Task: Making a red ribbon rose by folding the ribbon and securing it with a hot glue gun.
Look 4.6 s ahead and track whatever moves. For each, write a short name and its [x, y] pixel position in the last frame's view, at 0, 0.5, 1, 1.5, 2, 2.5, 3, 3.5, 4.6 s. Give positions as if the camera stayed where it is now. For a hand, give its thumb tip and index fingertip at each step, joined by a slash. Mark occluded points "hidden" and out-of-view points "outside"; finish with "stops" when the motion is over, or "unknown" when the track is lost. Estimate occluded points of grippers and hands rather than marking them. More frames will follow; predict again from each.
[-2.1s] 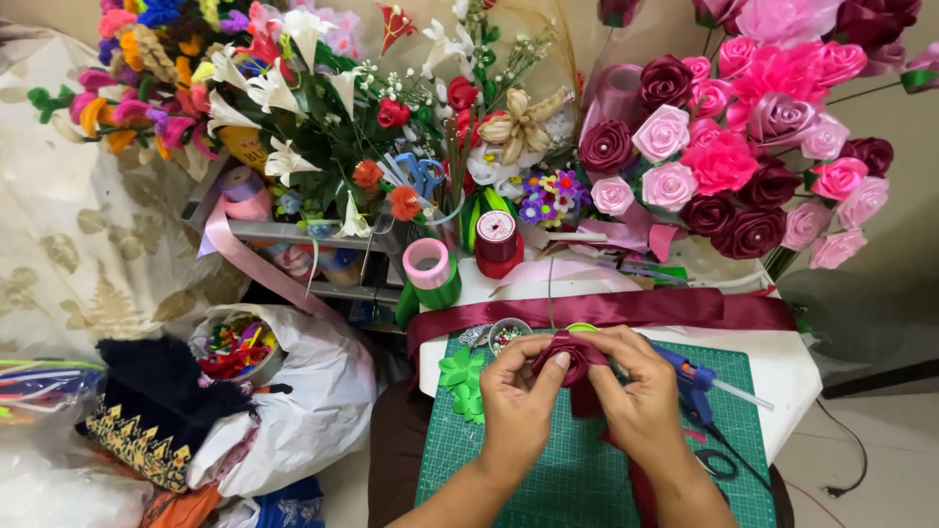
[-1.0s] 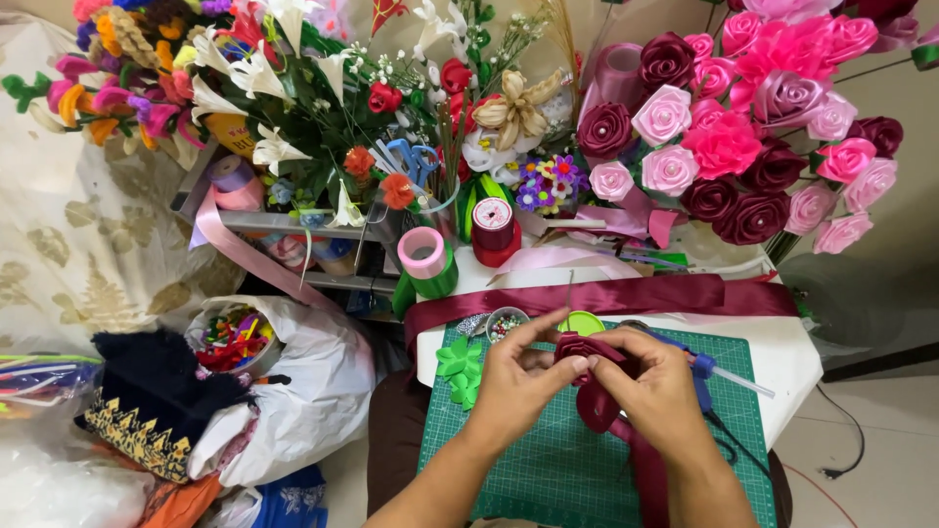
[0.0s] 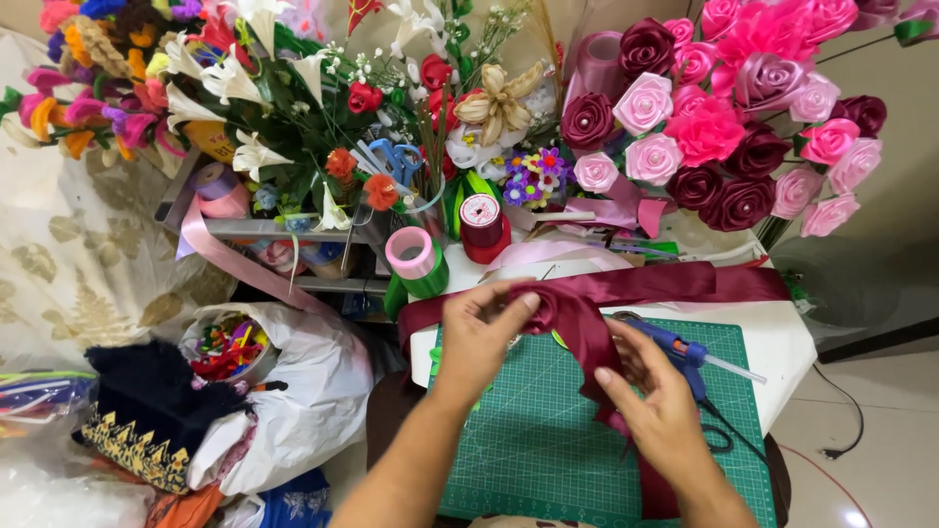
dark red ribbon rose with loose tail and wire stem: [540, 309] [510, 278] [514, 291] [532, 304] [538, 304] [534, 299] [520, 284] [519, 283] [575, 302]
blue hot glue gun: [675, 349] [677, 355] [701, 356] [656, 391] [649, 382] [664, 387] [677, 350] [678, 348] hidden
left hand: [535, 299]/[538, 282] [513, 261]/[520, 260] [521, 275]/[523, 280] [541, 288]/[536, 293] [548, 290]/[545, 295] [543, 283]/[540, 288] [528, 269]/[528, 272] [529, 267]/[535, 272] [588, 292]/[592, 282]
right hand: [600, 372]/[608, 324] [685, 389]/[705, 366] [690, 369]/[685, 366] [640, 412]/[647, 385] [635, 408]/[656, 368] [650, 414]/[664, 378] [673, 367]/[676, 358] [692, 383]/[714, 330] [597, 330]/[583, 304]

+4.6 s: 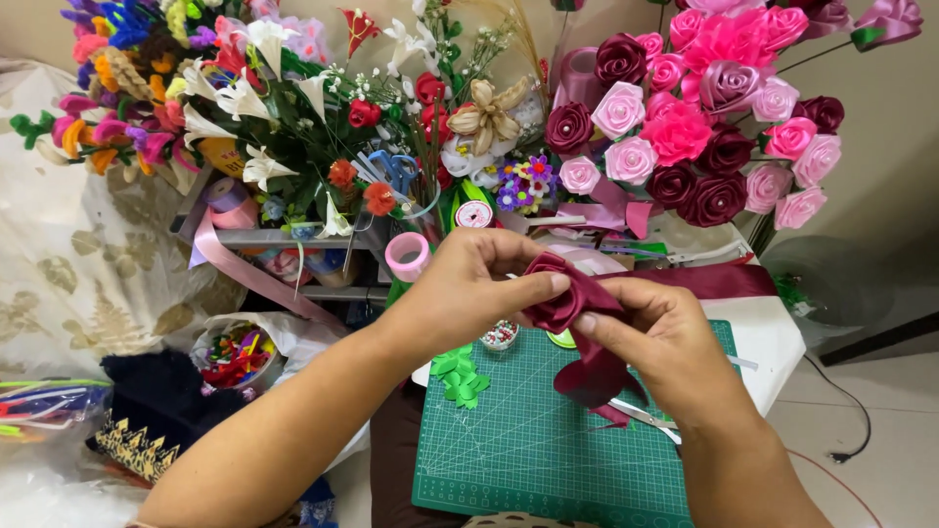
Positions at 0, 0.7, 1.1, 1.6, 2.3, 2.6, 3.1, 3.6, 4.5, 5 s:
dark red ribbon rose with loose tail and wire stem: [556, 295] [572, 314] [560, 337] [558, 349] [532, 320] [536, 320] [547, 330] [554, 344] [557, 347] [515, 290]
left hand: [564, 282]/[570, 275] [570, 316]/[562, 287] [529, 319]/[536, 291] [550, 339]/[550, 318] [533, 303]/[537, 296] [529, 305]/[537, 299] [539, 310]/[535, 311] [518, 312]/[540, 302] [552, 330]/[559, 326] [514, 267]/[518, 271]
right hand: [578, 320]/[566, 297] [569, 323]/[568, 306] [567, 338]/[557, 326] [562, 345]/[547, 333] [558, 315]/[560, 280] [555, 314]/[540, 297] [563, 349]/[556, 319] [569, 347]/[564, 333] [560, 344]/[556, 334] [641, 416]/[625, 407]

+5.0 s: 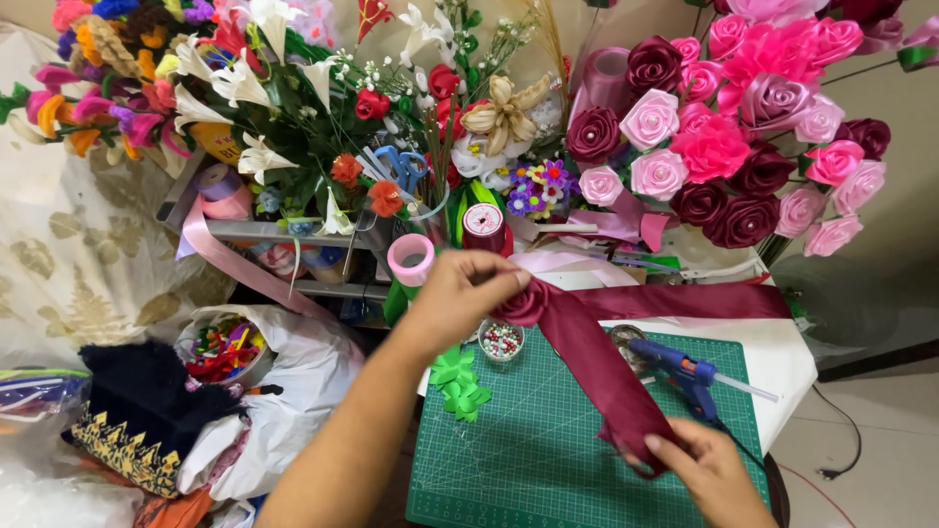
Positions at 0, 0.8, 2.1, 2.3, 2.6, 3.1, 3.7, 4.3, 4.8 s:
dark red ribbon rose with loose tail and wire stem: [522, 299] [531, 318] [531, 318] [533, 318] [536, 318] [523, 305] [530, 305] [553, 338] [568, 349]
blue hot glue gun: [679, 367] [680, 367] [661, 393] [660, 391] [662, 389] [707, 362] [675, 366] [692, 385] [692, 385]
left hand: [526, 278]/[530, 282] [543, 295]/[545, 306] [541, 299]/[539, 312] [543, 300]/[541, 312] [545, 298]/[541, 312] [532, 286]/[533, 296] [542, 283]/[538, 295] [569, 312]/[563, 328] [586, 322]/[584, 336]
right hand: [646, 436]/[629, 424] [672, 388]/[680, 378] [635, 412]/[633, 410] [637, 412]/[634, 411] [640, 410]/[635, 408] [694, 388]/[692, 399] [666, 387]/[681, 363] [716, 376]/[776, 329] [577, 372]/[570, 356]

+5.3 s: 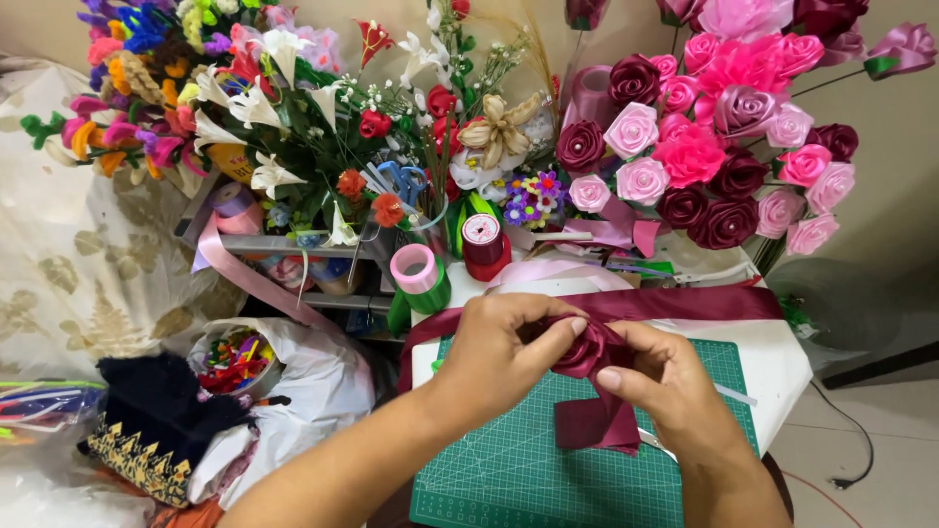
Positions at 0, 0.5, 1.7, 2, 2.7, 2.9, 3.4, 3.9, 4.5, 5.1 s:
dark red ribbon rose with loose tail and wire stem: [582, 349] [568, 364] [538, 344] [550, 344] [550, 348] [551, 350] [555, 361] [554, 367] [525, 328] [457, 312]
left hand: [579, 322]/[587, 327] [541, 338]/[552, 307] [533, 327]/[543, 326] [544, 331]/[550, 322] [542, 334]/[542, 329] [542, 336]/[538, 331] [535, 343]/[520, 298] [548, 350]/[556, 347] [525, 307]/[525, 309] [470, 286]/[463, 297]
right hand: [602, 373]/[581, 335] [580, 366]/[570, 357] [560, 363]/[578, 311] [582, 325]/[563, 305] [577, 360]/[563, 327] [567, 370]/[562, 336] [567, 359]/[563, 341] [557, 362]/[557, 348] [583, 362]/[582, 345] [698, 448]/[719, 446]

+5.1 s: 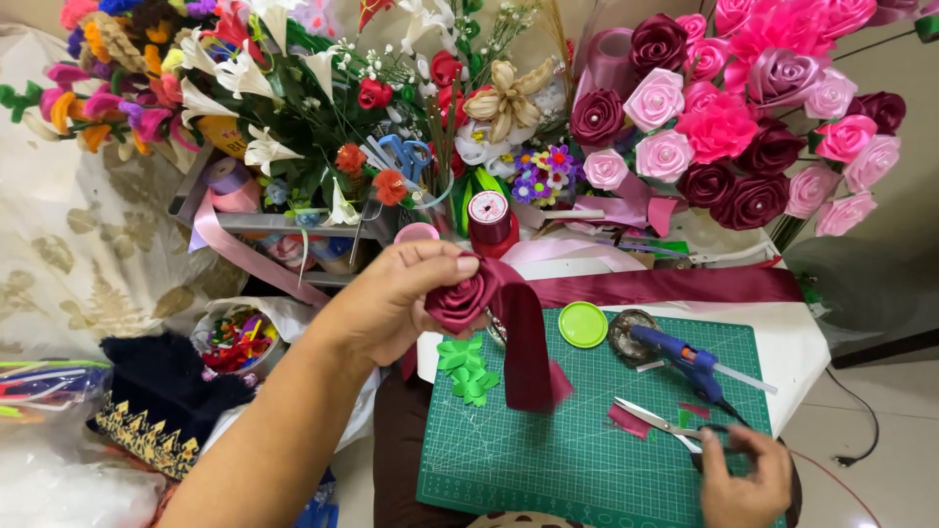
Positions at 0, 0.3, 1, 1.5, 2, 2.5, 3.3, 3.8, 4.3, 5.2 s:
dark red ribbon rose with loose tail and wire stem: [462, 296] [493, 325] [533, 318] [531, 321] [532, 322] [510, 306] [519, 322] [544, 355] [574, 381] [602, 375]
blue hot glue gun: [682, 356] [679, 355] [708, 404] [683, 395] [687, 399] [705, 356] [693, 362] stops
left hand: [475, 269]/[468, 280] [511, 299]/[507, 313] [546, 296]/[543, 310] [548, 300]/[543, 313] [547, 299]/[546, 311] [523, 284]/[518, 300] [536, 297]/[528, 308] [560, 327]/[559, 333] [587, 365]/[591, 365] [601, 367]/[597, 328]
right hand: [707, 430]/[729, 429] [672, 376]/[683, 365] [679, 409]/[664, 407] [666, 403]/[658, 411] [667, 403]/[659, 423] [698, 371]/[689, 369] [764, 372]/[779, 315] [644, 372]/[654, 309] [599, 389]/[586, 372] [606, 377]/[603, 366]

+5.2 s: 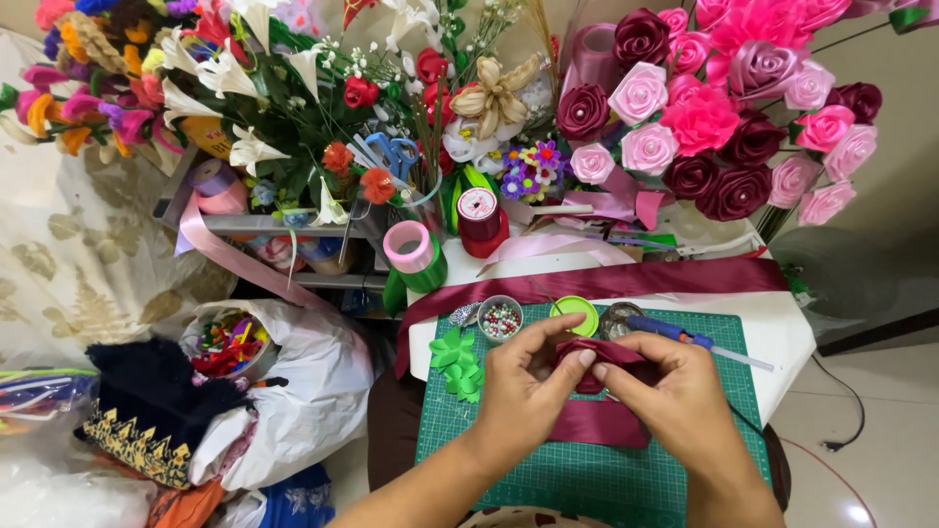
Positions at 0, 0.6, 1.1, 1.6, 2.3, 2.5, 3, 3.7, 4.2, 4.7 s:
dark red ribbon rose with loose tail and wire stem: [591, 364] [586, 356] [592, 358] [563, 333] [580, 347] [578, 342] [588, 342] [584, 346] [572, 345] [495, 300]
left hand: [589, 355]/[586, 317] [581, 345]/[585, 341] [593, 349]/[592, 344] [567, 313]/[571, 312] [578, 331]/[577, 322] [578, 327]/[577, 316] [584, 329]/[583, 322] [578, 333]/[575, 326] [570, 330]/[572, 316] [499, 272]/[503, 275]
right hand: [596, 366]/[592, 356] [594, 357]/[587, 351] [599, 360]/[592, 354] [641, 352]/[643, 349] [610, 344]/[588, 320] [610, 357]/[598, 326] [592, 350]/[593, 335] [591, 342]/[590, 319] [578, 339]/[577, 323] [635, 376]/[625, 351]

